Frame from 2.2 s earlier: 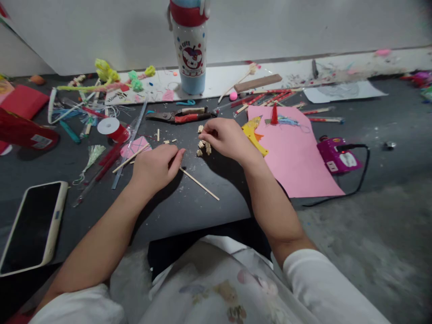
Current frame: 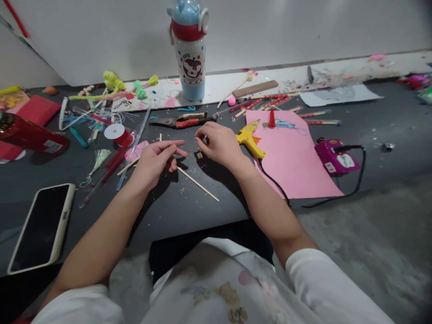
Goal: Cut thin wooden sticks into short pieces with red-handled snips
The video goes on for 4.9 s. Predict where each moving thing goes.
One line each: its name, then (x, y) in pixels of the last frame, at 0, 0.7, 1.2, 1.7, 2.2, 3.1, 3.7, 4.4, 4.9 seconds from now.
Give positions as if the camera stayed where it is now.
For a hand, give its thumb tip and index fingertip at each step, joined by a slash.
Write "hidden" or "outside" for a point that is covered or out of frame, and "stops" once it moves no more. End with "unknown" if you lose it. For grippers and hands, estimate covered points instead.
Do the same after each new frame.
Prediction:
left hand: (179, 146)/(185, 143) (180, 146)/(182, 145) (180, 148)/(184, 148) (182, 153)/(185, 152) (180, 154)/(182, 152) (179, 155)/(180, 153) stops
right hand: (199, 138)/(197, 139) (191, 150)/(192, 151) (208, 134)/(206, 137) (219, 137)/(214, 136) (220, 137)/(216, 137) (215, 137)/(214, 137) stops

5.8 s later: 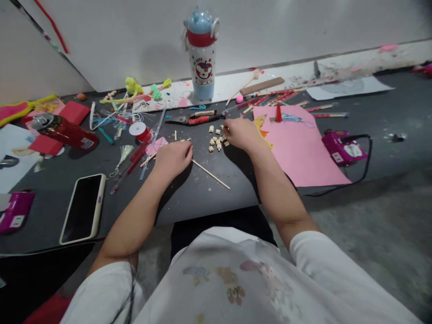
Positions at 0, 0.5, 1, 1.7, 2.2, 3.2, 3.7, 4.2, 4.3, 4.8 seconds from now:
left hand: (191, 148)/(190, 149) (191, 149)/(189, 150) (191, 151)/(189, 152) (192, 151)/(189, 153) (192, 151)/(189, 154) (194, 151)/(191, 153) (195, 152)/(192, 154) (196, 153)/(192, 157) stops
right hand: (228, 128)/(227, 130) (228, 129)/(227, 129) (227, 131)/(225, 131) (225, 133)/(224, 132) (225, 132)/(224, 132) (227, 132)/(223, 132) (221, 140)/(215, 139) (213, 150)/(210, 147) (214, 150)/(210, 142) (216, 142)/(211, 139)

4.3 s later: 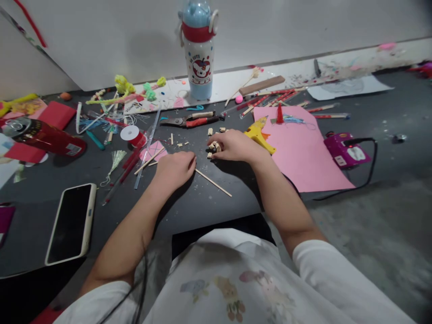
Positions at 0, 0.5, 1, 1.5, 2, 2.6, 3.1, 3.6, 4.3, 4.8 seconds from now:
right hand: (214, 155)/(209, 146) (216, 146)/(211, 143) (218, 142)/(216, 135) (223, 140)/(216, 141) (228, 142)/(217, 145) (233, 138)/(222, 139) (239, 139)/(230, 144) (237, 137)/(227, 140) (240, 133)/(231, 131) (233, 135)/(224, 128)

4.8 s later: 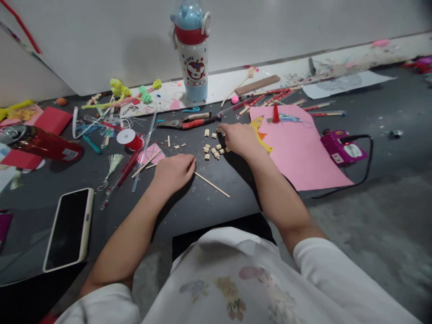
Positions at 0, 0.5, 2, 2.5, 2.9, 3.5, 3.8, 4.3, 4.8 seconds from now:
thin wooden stick: (147, 164) (147, 164) (147, 164) (147, 164) (147, 164) (147, 164) (148, 159) (150, 151) (151, 142)
pile of short wooden pieces: (215, 149) (214, 149) (212, 149) (212, 149) (212, 149) (206, 153) (206, 154) (206, 154) (210, 152)
right hand: (230, 135)/(221, 129) (224, 137)/(216, 132) (221, 140)/(214, 139) (221, 139)/(216, 138) (220, 140)/(214, 139) (207, 151)/(210, 150) (206, 151)/(211, 152) (205, 151)/(211, 152) (210, 145)/(213, 144)

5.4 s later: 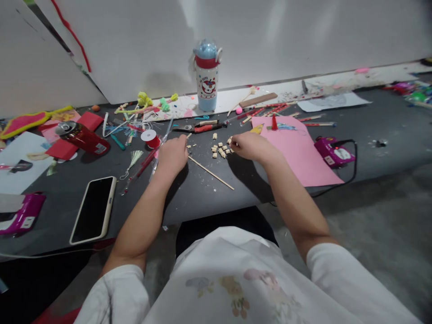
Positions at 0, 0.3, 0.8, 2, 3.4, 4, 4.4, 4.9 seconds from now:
red-handled snips: (196, 129) (196, 129) (196, 129) (194, 119) (200, 132) (192, 138) (191, 143) (196, 144)
thin wooden stick: (187, 139) (187, 142) (186, 144) (180, 139) (178, 137) (167, 128) (171, 128) (174, 130)
pile of short wooden pieces: (222, 149) (230, 141) stops
left hand: (185, 145)/(184, 143) (187, 147)/(186, 147) (185, 149)/(185, 148) (192, 135)/(192, 138) (191, 134)/(191, 133) (171, 125)/(176, 124) (172, 131)/(179, 134) (176, 132)/(180, 136)
right hand: (233, 145)/(234, 146) (218, 134)/(218, 133) (206, 134)/(206, 126) (204, 136)/(203, 137) (209, 138)/(206, 149) (200, 161)/(200, 159) (199, 164)/(200, 164) (206, 157)/(207, 165)

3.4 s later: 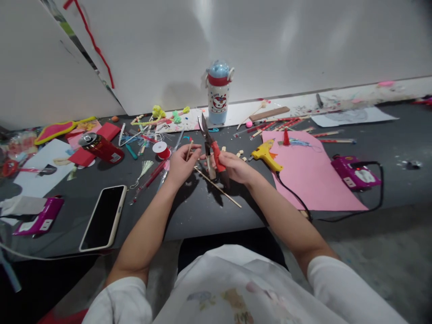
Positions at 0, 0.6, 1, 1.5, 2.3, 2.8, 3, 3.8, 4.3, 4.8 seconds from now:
red-handled snips: (210, 148) (201, 153) (200, 158) (204, 161) (202, 162) (205, 151) (204, 152) (203, 151) (202, 150) (198, 153)
thin wooden stick: (188, 152) (178, 144) (182, 143) (185, 145) (185, 147) (180, 140) (180, 140) (176, 140) (173, 145) (173, 151)
left hand: (201, 150)/(200, 148) (182, 141)/(187, 139) (183, 146)/(189, 149) (186, 147)/(190, 150) (186, 150)/(188, 153) (200, 153)/(199, 156) (210, 158)/(210, 157) (209, 159)/(205, 154) (209, 158)/(205, 153) (215, 164)/(208, 154)
right hand: (219, 156)/(214, 166) (208, 177)/(208, 175) (207, 181)/(208, 180) (215, 176)/(215, 181) (211, 177)/(213, 182) (209, 167)/(210, 172) (208, 168)/(208, 172) (205, 177)/(205, 165) (207, 173)/(207, 165) (204, 176)/(206, 162)

